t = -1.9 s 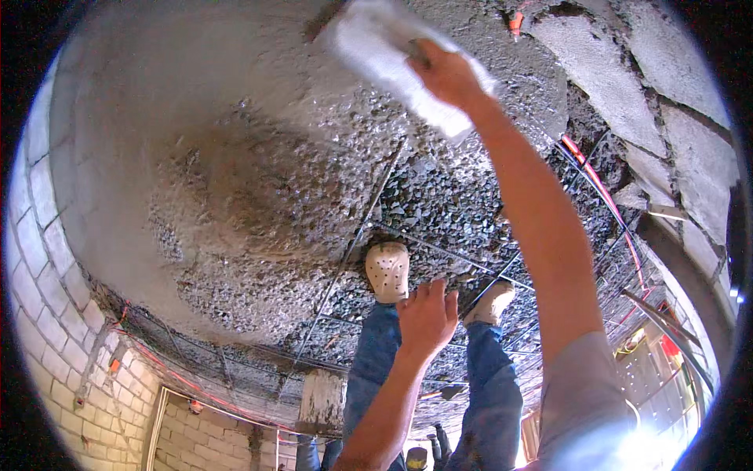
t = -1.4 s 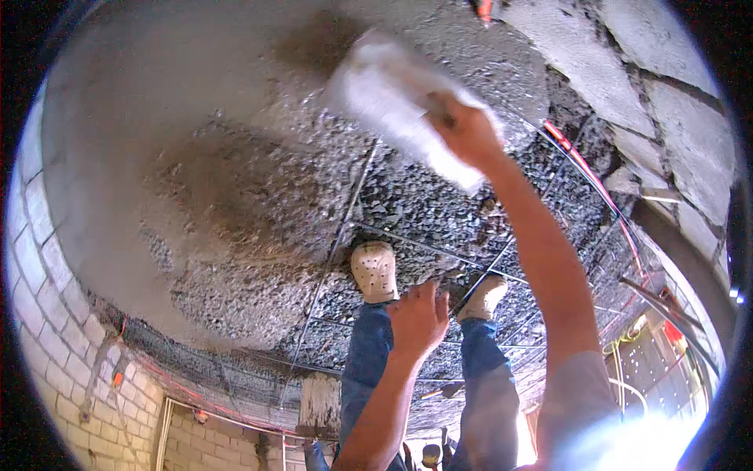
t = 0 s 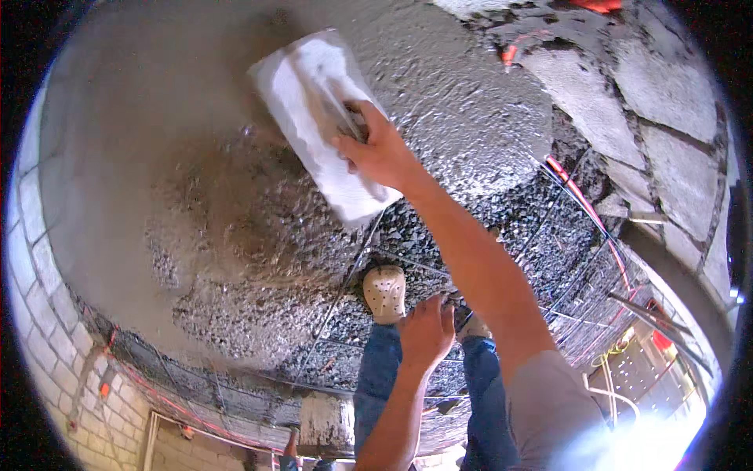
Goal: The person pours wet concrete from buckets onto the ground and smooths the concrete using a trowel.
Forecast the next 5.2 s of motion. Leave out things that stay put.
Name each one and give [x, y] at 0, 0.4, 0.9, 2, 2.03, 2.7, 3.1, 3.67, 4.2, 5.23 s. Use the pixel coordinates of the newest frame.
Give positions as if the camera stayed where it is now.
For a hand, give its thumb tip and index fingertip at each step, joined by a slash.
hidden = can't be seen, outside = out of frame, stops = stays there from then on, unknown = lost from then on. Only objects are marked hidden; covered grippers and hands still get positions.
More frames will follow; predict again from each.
rectangular concrete trowel: [327, 125] [364, 65] [330, 49] [468, 128] [473, 134] [547, 205] [493, 155] [468, 93] [370, 206] [450, 97]
left hand: [449, 310]/[438, 301] [433, 306]/[424, 296] [431, 310]/[422, 302] [452, 334]/[443, 324] [452, 335]/[442, 325] [456, 331]/[448, 323] [456, 328]/[448, 321] [459, 320]/[451, 314] stops
right hand: [340, 141]/[343, 111] [353, 63]/[383, 45] [308, 50]/[338, 29] [451, 126]/[477, 115] [458, 129]/[483, 119] [554, 204]/[561, 199] [502, 171]/[509, 155] [476, 91]/[480, 77] [372, 216]/[367, 193] [462, 96]/[468, 82]

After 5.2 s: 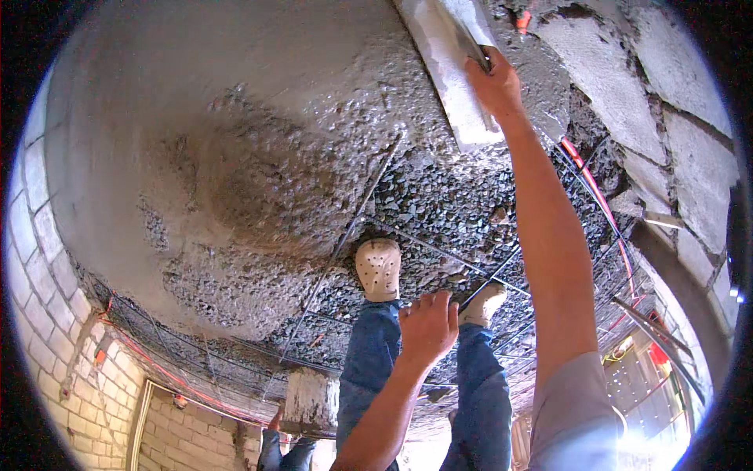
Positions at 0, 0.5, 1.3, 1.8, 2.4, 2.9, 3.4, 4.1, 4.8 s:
rectangular concrete trowel: [456, 61] [302, 128] [555, 236] [521, 231] [521, 231] [521, 231] [521, 231] [521, 231] [510, 225]
right hand: [469, 61]/[477, 49] [296, 135]/[298, 112] [551, 250]/[556, 234] [548, 183]/[564, 161] [535, 207]/[552, 183] [508, 227]/[518, 205] [555, 168]/[576, 149] [555, 164]/[568, 143] [513, 240]/[516, 221]

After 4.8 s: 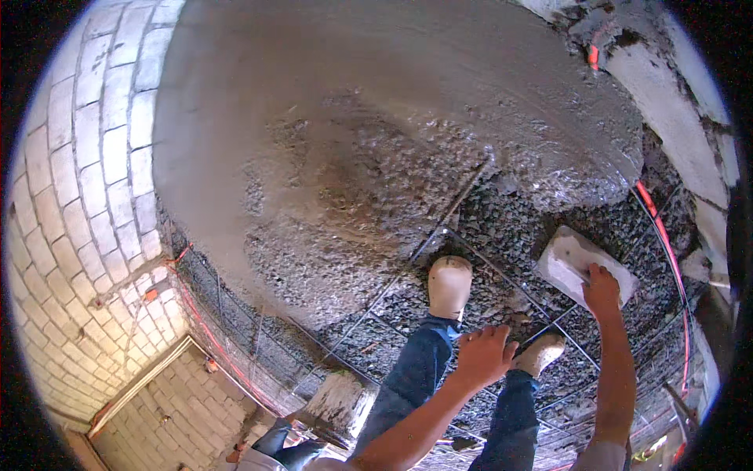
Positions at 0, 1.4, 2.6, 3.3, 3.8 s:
rectangular concrete trowel: [585, 271] [646, 227] [558, 255] [536, 179] [629, 219]
left hand: [514, 343]/[505, 328] [512, 336]/[503, 323] [493, 397]/[488, 386] [494, 385]/[501, 357] [503, 378]/[497, 368]
right hand: [586, 290]/[592, 270] [663, 227]/[647, 226] [574, 256]/[558, 242] [560, 177]/[537, 161] [646, 211]/[625, 205]

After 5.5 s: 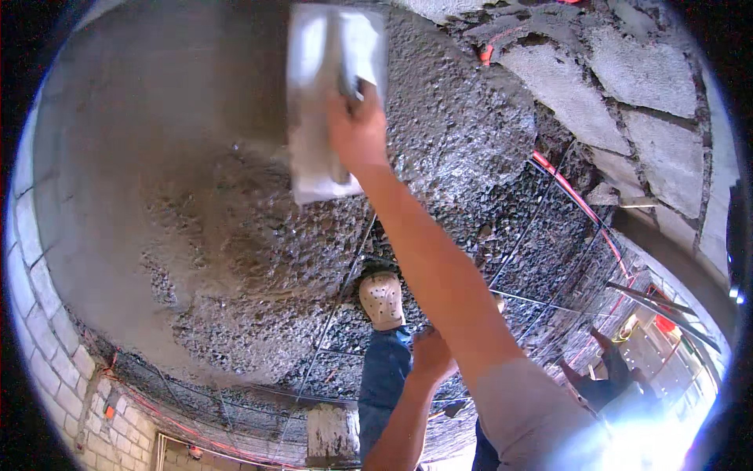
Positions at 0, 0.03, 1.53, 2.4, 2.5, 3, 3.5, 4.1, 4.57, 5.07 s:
rectangular concrete trowel: [335, 101] [353, 106] [343, 69] [410, 94] [390, 87] [306, 66] [236, 103] [321, 68] [407, 103] [471, 147]
left hand: [461, 345]/[451, 328] [463, 346]/[453, 328] [478, 351]/[470, 337] unknown
right hand: [335, 93]/[354, 81] [352, 105]/[369, 93] [333, 58]/[364, 45] [413, 91]/[426, 79] [396, 81]/[412, 69] [295, 51]/[315, 39] [222, 103]/[232, 73] [307, 62]/[335, 45] [397, 95]/[426, 87] [472, 140]/[489, 136]

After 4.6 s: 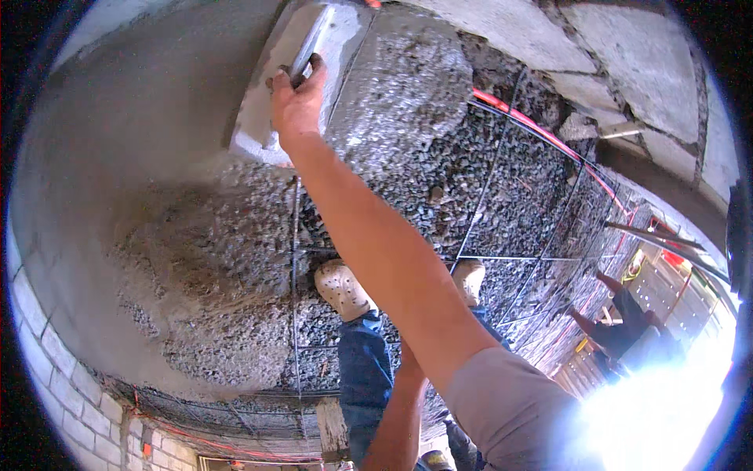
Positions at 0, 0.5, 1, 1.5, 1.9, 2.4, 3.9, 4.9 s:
rectangular concrete trowel: [299, 80] [389, 105] [492, 164] [450, 198] [450, 198] [450, 198] [337, 56] [246, 154]
right hand: [281, 76]/[316, 56] [384, 96]/[409, 87] [515, 163]/[506, 149] [476, 125]/[486, 103] [468, 149]/[474, 124] [460, 184]/[458, 157] [345, 54]/[354, 34] [245, 159]/[240, 137]

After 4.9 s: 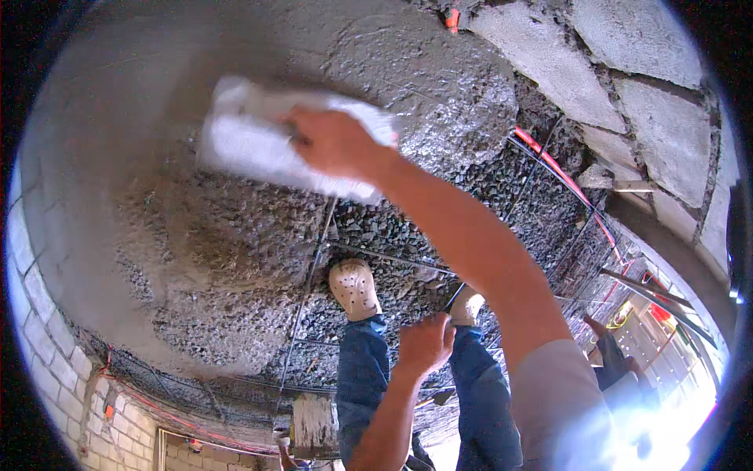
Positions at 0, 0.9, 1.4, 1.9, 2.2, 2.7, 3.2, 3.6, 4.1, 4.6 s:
rectangular concrete trowel: [296, 141] [349, 38] [335, 157] [313, 120] [263, 58] [279, 51] [363, 78] [405, 103] [484, 152] [464, 226]
left hand: [452, 329]/[443, 319] [447, 327]/[440, 314] [452, 327]/[444, 317] [444, 324]/[436, 315] [427, 314]/[418, 304] [430, 334]/[425, 326] [445, 343]/[439, 334] [446, 342]/[440, 333] stops
right hand: [298, 145]/[296, 123] [356, 29]/[365, 19] [335, 165]/[327, 145] [321, 117]/[333, 81] [251, 45]/[279, 25] [269, 38]/[302, 23] [355, 67]/[383, 60] [403, 95]/[422, 88] [495, 152]/[504, 143] [475, 229]/[476, 213]

